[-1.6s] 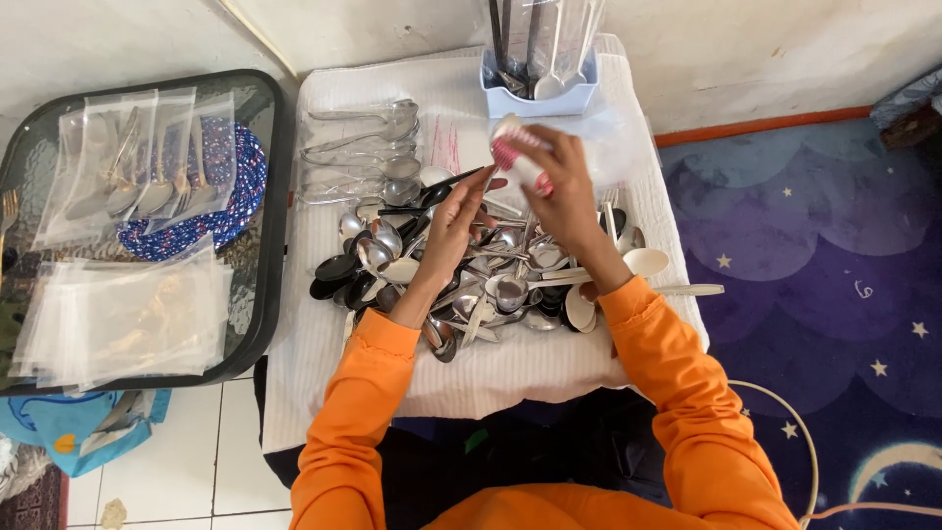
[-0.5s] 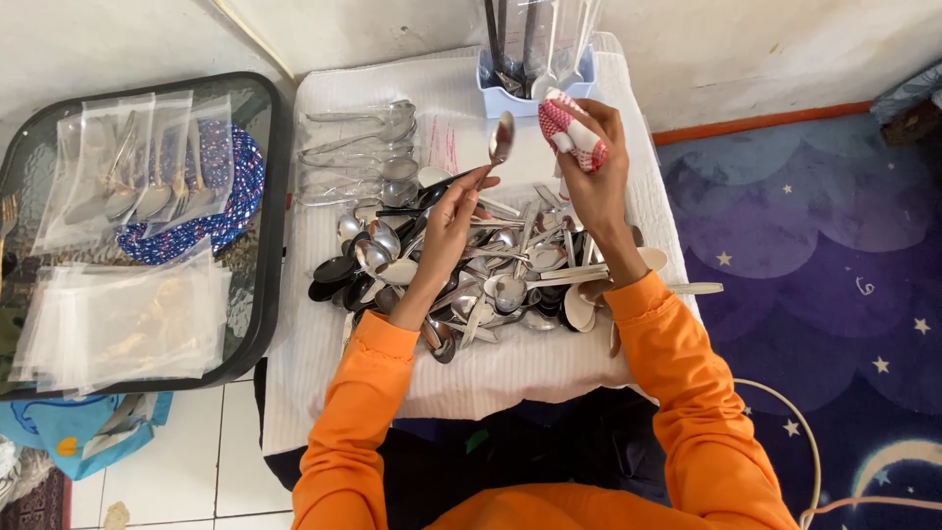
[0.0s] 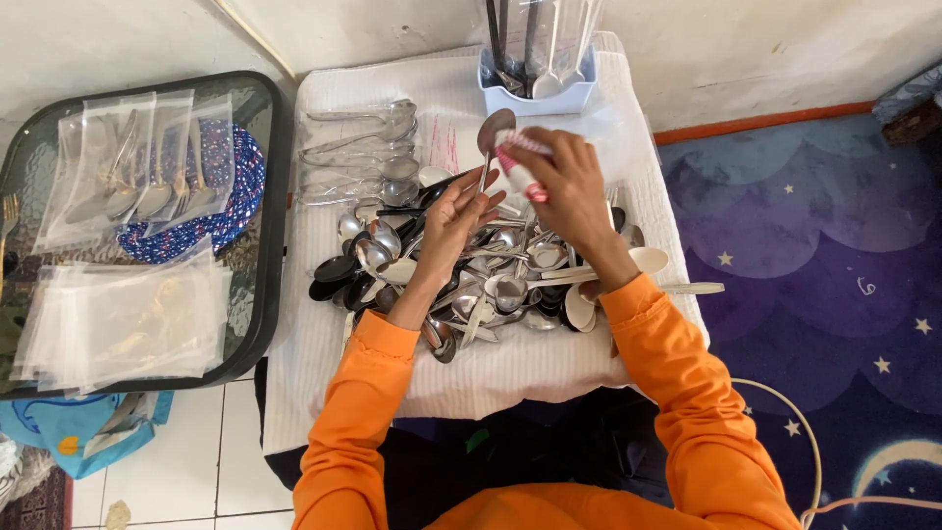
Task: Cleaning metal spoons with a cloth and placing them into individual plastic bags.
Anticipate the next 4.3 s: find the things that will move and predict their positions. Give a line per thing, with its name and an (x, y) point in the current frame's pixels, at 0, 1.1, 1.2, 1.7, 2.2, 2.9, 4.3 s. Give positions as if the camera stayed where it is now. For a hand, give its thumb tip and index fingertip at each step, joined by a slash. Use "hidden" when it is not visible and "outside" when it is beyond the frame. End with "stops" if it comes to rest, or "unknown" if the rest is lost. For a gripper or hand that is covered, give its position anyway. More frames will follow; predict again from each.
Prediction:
red and white checkered cloth: (521, 165) (514, 153) (520, 150) (517, 158) (516, 163) (494, 183) (507, 226)
metal spoon: (486, 168) (492, 180) (489, 177) (487, 173) (489, 172) (477, 171) (491, 199)
left hand: (484, 195)/(485, 168) (499, 204)/(494, 170) (493, 200)/(489, 166) (493, 200)/(486, 164) (494, 201)/(486, 164) (468, 190)/(473, 168) (494, 204)/(500, 196)
right hand: (526, 174)/(507, 148) (529, 168)/(501, 132) (532, 166)/(508, 129) (529, 174)/(504, 139) (528, 179)/(501, 145) (500, 201)/(476, 163) (537, 182)/(535, 172)

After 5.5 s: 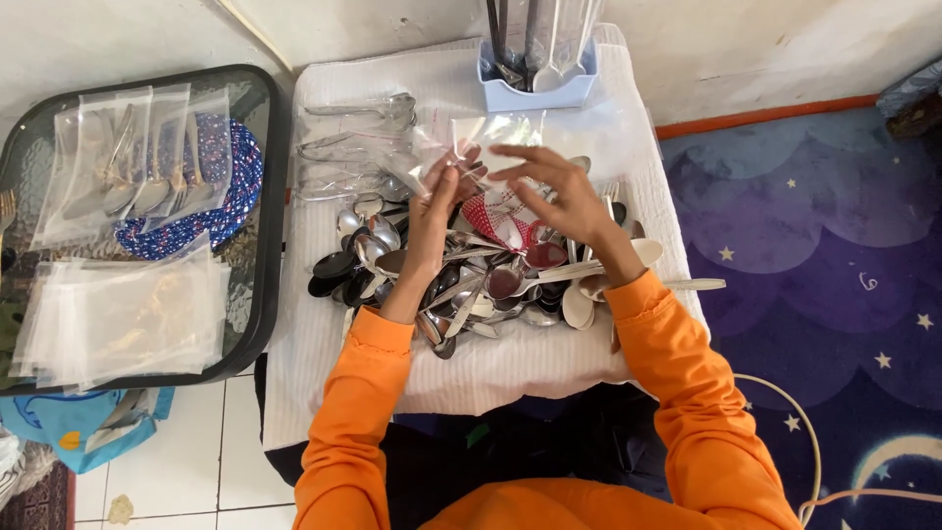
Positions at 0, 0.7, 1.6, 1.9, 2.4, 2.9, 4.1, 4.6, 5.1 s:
metal spoon: (537, 177) (569, 199) (553, 219) (551, 238) (587, 156) (586, 132) (502, 226) (549, 181) (534, 217)
clear plastic bag: (478, 147) (487, 228) (490, 235) (486, 242) (488, 250) (499, 250) (486, 267) (501, 252) (500, 249)
clear plastic bag: hidden hidden hidden hidden hidden hidden (526, 157) (572, 95) (600, 101)
left hand: (455, 171)/(462, 145) (473, 189)/(478, 152) (481, 184)/(493, 163) (475, 182)/(478, 157) (491, 205)/(490, 188) (509, 223)/(509, 206) (475, 184)/(480, 170) (500, 208)/(511, 186) (500, 201)/(516, 180)
right hand: (512, 186)/(493, 177) (535, 175)/(526, 169) (528, 193)/(519, 189) (521, 226)/(513, 221) (603, 115)/(609, 86) (623, 108)/(653, 85) (512, 189)/(504, 155) (578, 132)/(578, 128) (575, 152)/(576, 123)

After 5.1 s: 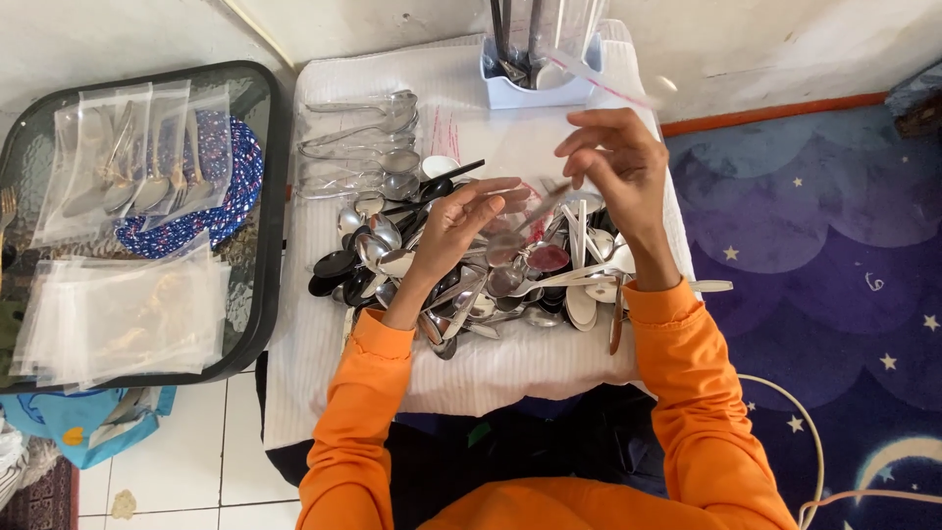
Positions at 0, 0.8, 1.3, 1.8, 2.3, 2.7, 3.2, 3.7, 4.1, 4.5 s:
red and white checkered cloth: (518, 224) (518, 224) (518, 224) (518, 224) (502, 209) (497, 220) (503, 219) (525, 169) (496, 172) (499, 187)
metal spoon: (533, 215) (540, 132) (526, 160) stops
clear plastic bag: (500, 247) (534, 135) (532, 155) (532, 155) (532, 155) (532, 155) (532, 155) hidden hidden hidden
metal spoon: hidden hidden (495, 257) (501, 247) (482, 246) (462, 181) (440, 169) (453, 177) (469, 183) (473, 179)
clear plastic bag: (601, 97) (624, 73) (630, 113) stops
left hand: (500, 199)/(516, 177) (454, 170)/(458, 147) (508, 258)/(513, 251) (503, 250)/(504, 244) (490, 247)/(494, 245) (464, 184)/(475, 179) (434, 162)/(458, 164) (453, 172)/(460, 156) (471, 186)/(483, 169) (471, 187)/(481, 172)
right hand: (576, 149)/(576, 119) (619, 101)/(595, 95) (584, 126)/(605, 100) (522, 179)/(521, 152) (505, 229)/(505, 170) (498, 244)/(502, 193) (501, 232)/(492, 198) (525, 174)/(525, 133) (513, 184)/(491, 160) (513, 192)/(486, 177)

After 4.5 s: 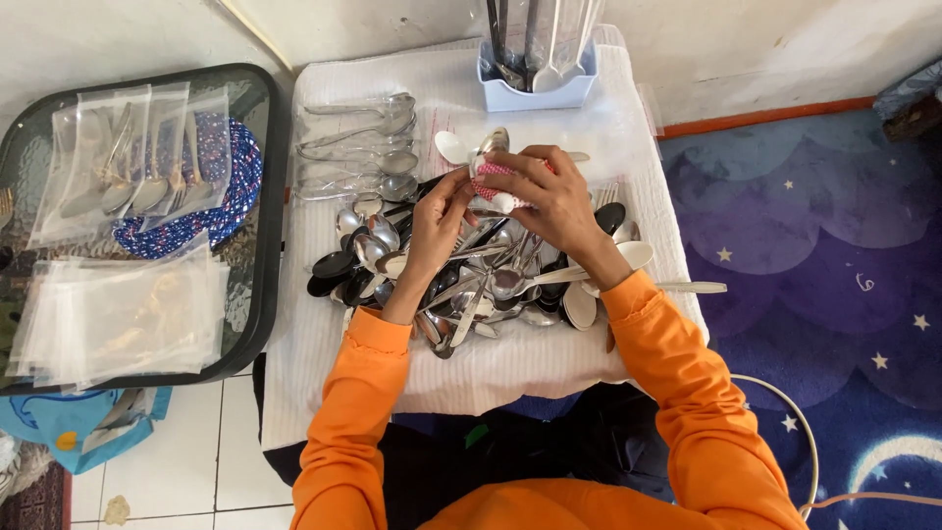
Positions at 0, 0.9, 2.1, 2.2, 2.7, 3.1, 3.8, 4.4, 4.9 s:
red and white checkered cloth: (500, 184) (523, 166) (512, 157) (513, 161) (506, 177) (508, 167) (511, 158) (474, 209) (466, 206)
left hand: (470, 188)/(480, 172) (477, 189)/(487, 177) (486, 190)/(482, 170) (483, 189)/(478, 169) (486, 192)/(481, 171) (483, 188)/(481, 169) (484, 188)/(484, 168) (435, 171)/(457, 155) (420, 166)/(458, 151)
right hand: (511, 193)/(484, 178) (521, 182)/(502, 156) (515, 169)/(495, 150) (514, 174)/(494, 156) (509, 185)/(489, 167) (510, 183)/(490, 165) (512, 168)/(493, 145) (480, 224)/(459, 208) (471, 223)/(452, 208)

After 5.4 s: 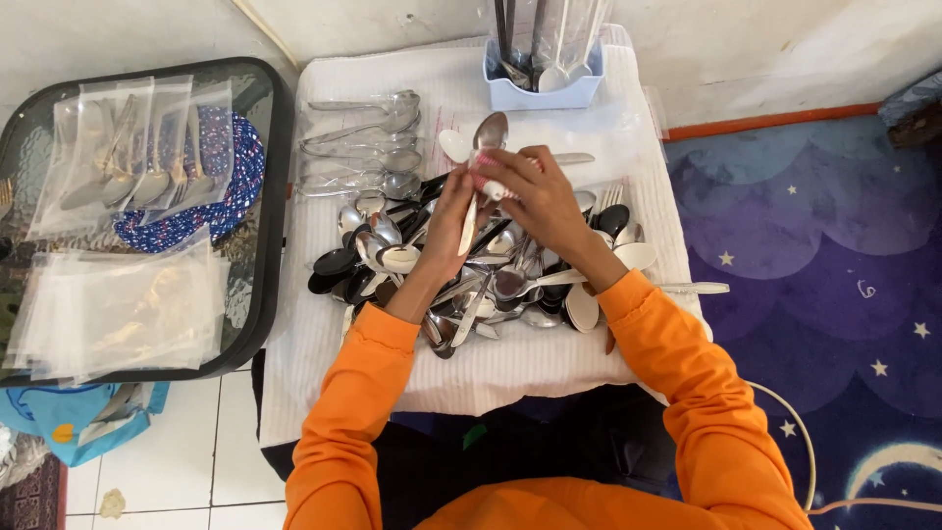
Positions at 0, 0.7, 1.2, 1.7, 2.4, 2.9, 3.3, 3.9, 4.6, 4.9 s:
red and white checkered cloth: (492, 177) (525, 137) (536, 141) (536, 140) (512, 175) (526, 155) (488, 189) (494, 180) (529, 162) (530, 161)
left hand: (465, 182)/(476, 166) (482, 184)/(484, 152) (481, 187)/(478, 156) (494, 197)/(498, 169) (490, 197)/(495, 172) (490, 191)/(495, 164) (458, 176)/(469, 156) (467, 179)/(477, 156) (474, 180)/(472, 151) (485, 188)/(477, 161)
right hand: (495, 190)/(476, 169) (532, 152)/(511, 125) (537, 150)/(530, 111) (533, 152)/(526, 114) (522, 179)/(501, 158) (524, 165)/(516, 128) (495, 197)/(475, 176) (493, 189)/(480, 162) (530, 175)/(515, 140) (525, 170)/(518, 134)

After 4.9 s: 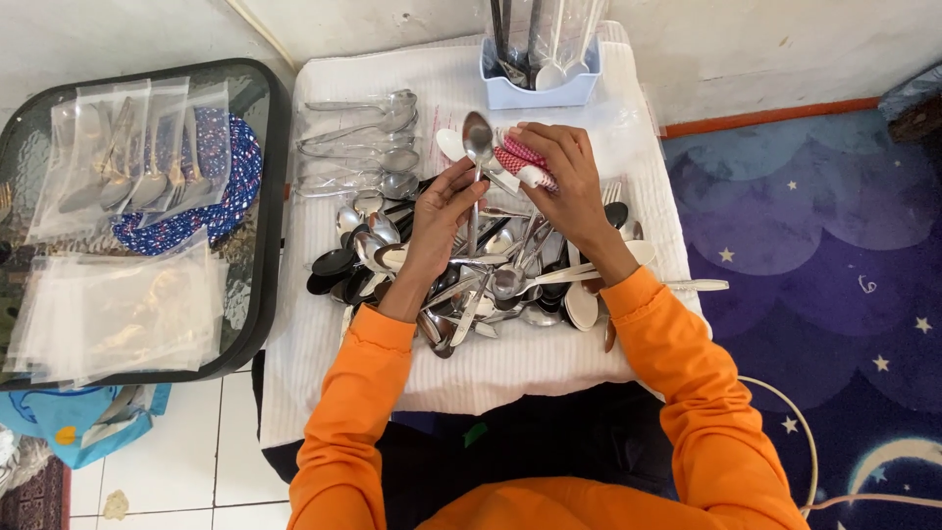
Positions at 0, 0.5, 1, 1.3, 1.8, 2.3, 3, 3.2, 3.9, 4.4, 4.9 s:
red and white checkered cloth: (524, 159) (508, 148) (508, 156) (504, 152) (508, 152) (507, 158) (502, 154) (505, 166) (507, 147) (488, 191) (486, 194)
left hand: (480, 187)/(472, 160) (485, 188)/(482, 163) (479, 188)/(478, 166) (483, 189)/(482, 167) (479, 187)/(478, 164) (478, 187)/(477, 164) (484, 190)/(482, 168) (479, 189)/(478, 167) (483, 188)/(482, 164) (448, 176)/(466, 159) (450, 174)/(468, 153)
right hand: (519, 168)/(512, 132) (524, 156)/(504, 129) (521, 165)/(499, 138) (519, 161)/(496, 132) (514, 164)/(501, 130) (520, 170)/(498, 138) (519, 162)/(493, 135) (515, 176)/(494, 150) (520, 160)/(500, 124) (493, 202)/(469, 173) (488, 208)/(471, 178)

